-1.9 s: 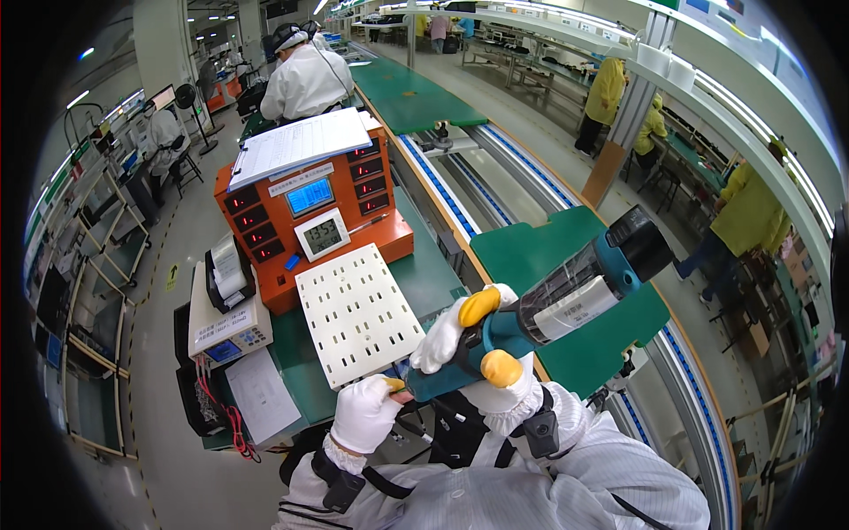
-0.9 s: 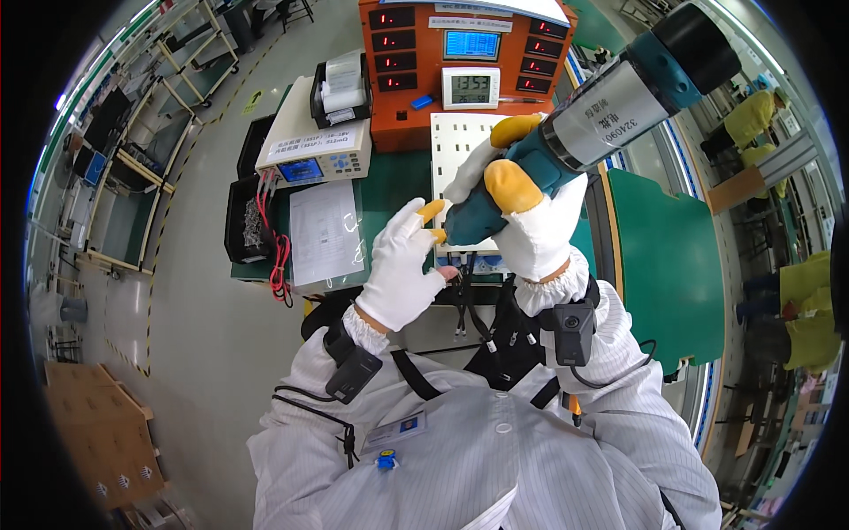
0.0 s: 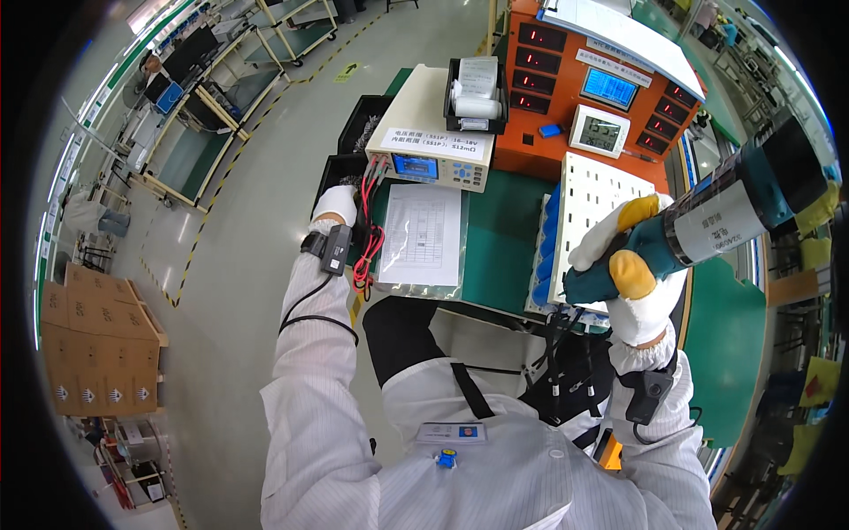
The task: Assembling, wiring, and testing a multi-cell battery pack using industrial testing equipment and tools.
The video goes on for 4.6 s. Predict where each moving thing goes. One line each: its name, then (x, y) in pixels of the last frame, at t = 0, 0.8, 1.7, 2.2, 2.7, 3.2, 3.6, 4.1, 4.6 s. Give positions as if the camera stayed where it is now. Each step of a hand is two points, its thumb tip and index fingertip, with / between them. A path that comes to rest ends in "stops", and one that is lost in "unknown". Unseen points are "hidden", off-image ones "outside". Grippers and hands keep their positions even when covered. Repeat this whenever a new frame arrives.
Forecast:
teal cordless electric screwdriver: (690, 232) (651, 178) (799, 367) (789, 305) (778, 211) (746, 164) (738, 149) (730, 148) (728, 148)
left hand: (350, 196)/(352, 193) (327, 162)/(325, 170) (609, 302)/(610, 290) (607, 267)/(609, 256) (641, 208)/(644, 201) (631, 217)/(641, 197) (615, 169)/(615, 148) (346, 163)/(343, 158) (357, 193)/(358, 191)
right hand: (605, 265)/(616, 214) (599, 257)/(606, 205) (799, 386)/(811, 308) (799, 333)/(803, 245) (792, 223)/(780, 171) (720, 157)/(717, 149) (712, 145)/(707, 139) (706, 137)/(704, 136) (716, 140)/(709, 132)

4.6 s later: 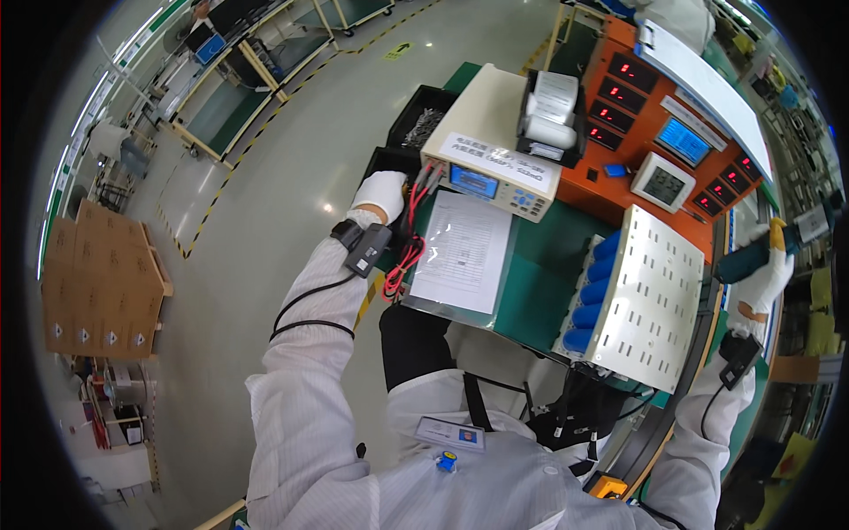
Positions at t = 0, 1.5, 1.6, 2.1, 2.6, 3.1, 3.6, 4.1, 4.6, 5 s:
teal cordless electric screwdriver: (783, 241) hidden hidden (798, 227) (750, 183) (751, 194) (744, 190) (782, 204) hidden (798, 426)
left hand: (400, 188)/(400, 185) (679, 344)/(681, 334) (681, 338)/(681, 326) (636, 280)/(645, 233) (574, 214)/(588, 156) (421, 127)/(415, 126) (437, 125)/(435, 121) (420, 80)/(421, 79) (552, 142)/(554, 135) (623, 199)/(620, 194)
right hand: (775, 231)/(770, 217) (800, 426)/(817, 369) (798, 406)/(814, 347) (770, 215)/(765, 193) (704, 182)/(709, 168) (698, 197)/(703, 173) (716, 190)/(712, 169) (768, 196)/(752, 157) (812, 392)/(830, 317) (779, 435)/(789, 375)

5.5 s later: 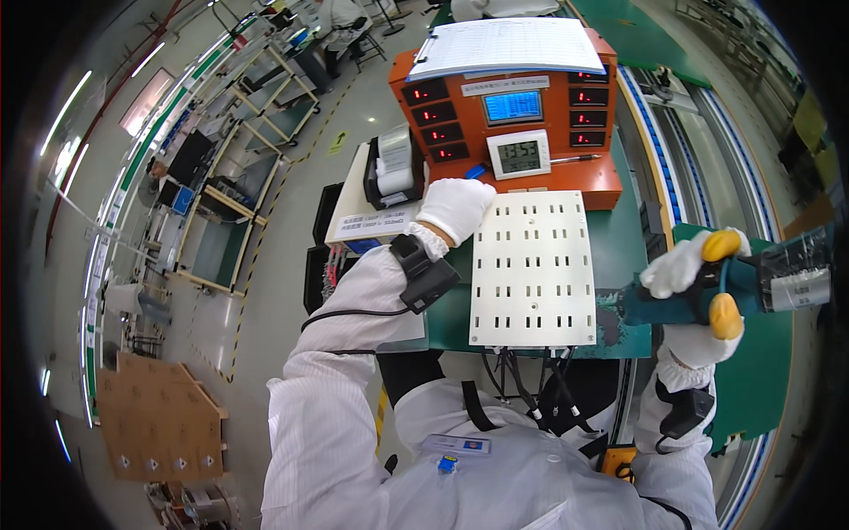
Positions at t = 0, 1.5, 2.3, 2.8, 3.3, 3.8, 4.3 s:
teal cordless electric screwdriver: (743, 288) (757, 173) (612, 87) (599, 82) (598, 84) (604, 83) (508, 58)
left hand: (480, 203)/(480, 203) (602, 264)/(605, 229) (625, 283)/(617, 282) (635, 280)/(636, 272) (637, 276)/(639, 267) (641, 278)/(643, 270) (637, 292)/(638, 292)
right hand: (726, 310)/(717, 217) (724, 164)/(717, 134) (574, 110)/(582, 100) (564, 101)/(571, 100) (561, 102)/(573, 91) (569, 97)/(582, 93) (483, 73)/(476, 71)

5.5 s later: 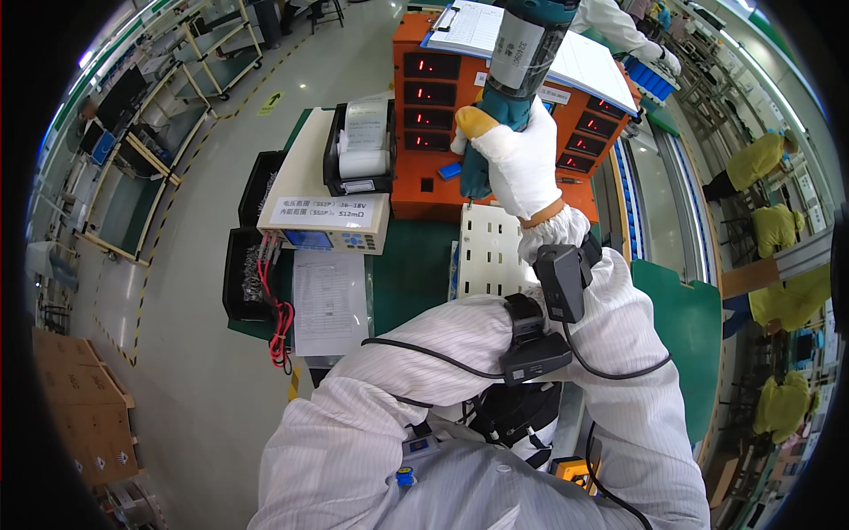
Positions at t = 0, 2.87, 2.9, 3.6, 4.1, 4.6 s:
white printed label sticker: hidden hidden hidden (351, 109) (364, 121) (361, 125)
left hand: (590, 332)/(588, 322) (330, 90)/(332, 73) (324, 97)/(326, 75) (356, 114)/(366, 89) (375, 128)/(384, 109) (363, 129)/(373, 111)
right hand: (459, 115)/(473, 92) (714, 236)/(717, 200) (666, 221)/(664, 182) (382, 130)/(385, 103) (394, 136)/(398, 119) (387, 141)/(393, 134)

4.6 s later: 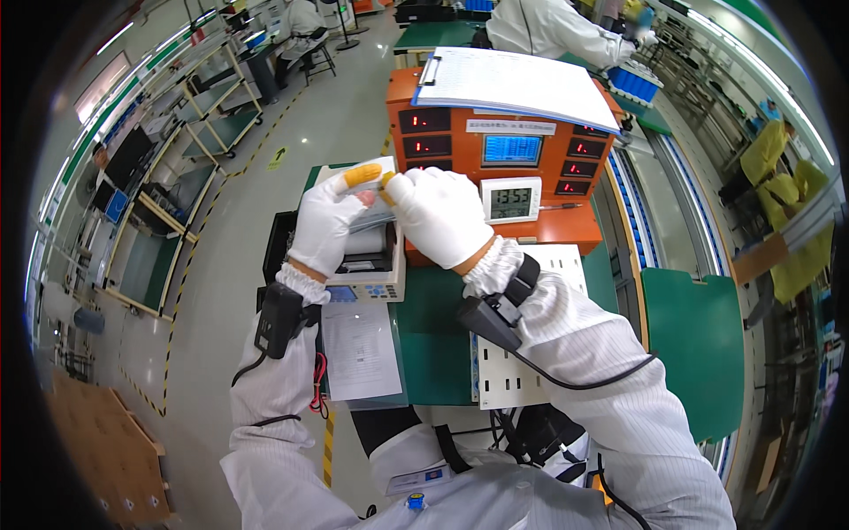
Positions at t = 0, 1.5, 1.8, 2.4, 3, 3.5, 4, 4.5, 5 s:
white printed label sticker: (371, 188) (594, 336) (581, 317) (553, 329) (553, 327) (556, 335) stops
left hand: (373, 191)/(380, 172) (530, 309)/(526, 309) (523, 285)/(516, 290) (514, 314)/(494, 307) (513, 314)/(493, 309) (497, 337)/(468, 293) (483, 386)/(462, 390) (493, 394)/(498, 404) (456, 325)/(468, 334)
right hand: (396, 199)/(400, 192) (574, 291)/(574, 283) (560, 269)/(559, 266) (542, 297)/(544, 285) (541, 292)/(543, 282) (557, 277)/(569, 261) (502, 255)/(514, 215) (531, 233)/(551, 230) (616, 261)/(605, 288)

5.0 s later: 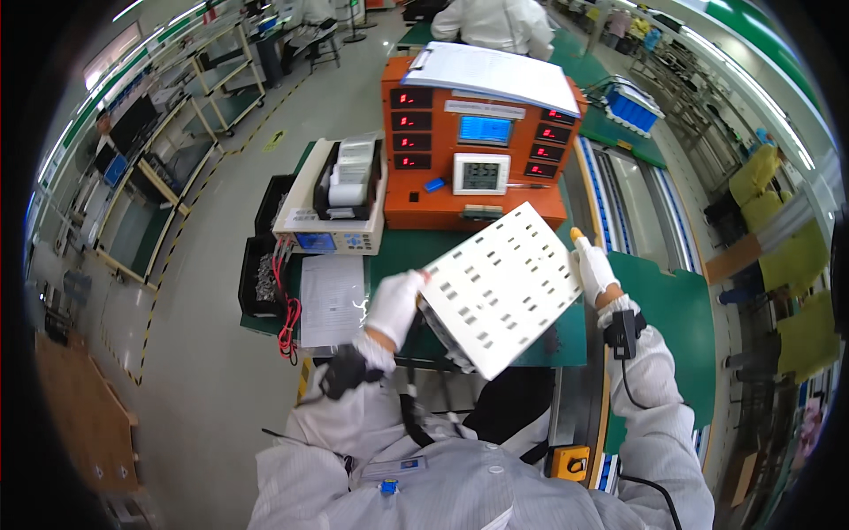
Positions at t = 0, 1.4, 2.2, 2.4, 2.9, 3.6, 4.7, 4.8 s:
left hand: (419, 274)/(430, 286) (411, 340)/(423, 321) (425, 386)/(401, 375) (448, 361)/(426, 352) (469, 306)/(452, 267) (450, 329)/(434, 306) (429, 297)/(410, 297) (433, 307)/(411, 308)
right hand: (575, 233)/(565, 260) (562, 338)/(572, 302) (548, 331)/(553, 302) (554, 329)/(558, 297) (560, 268)/(561, 263) (551, 296)/(561, 282) (573, 303)/(584, 286) (572, 303)/(583, 285)

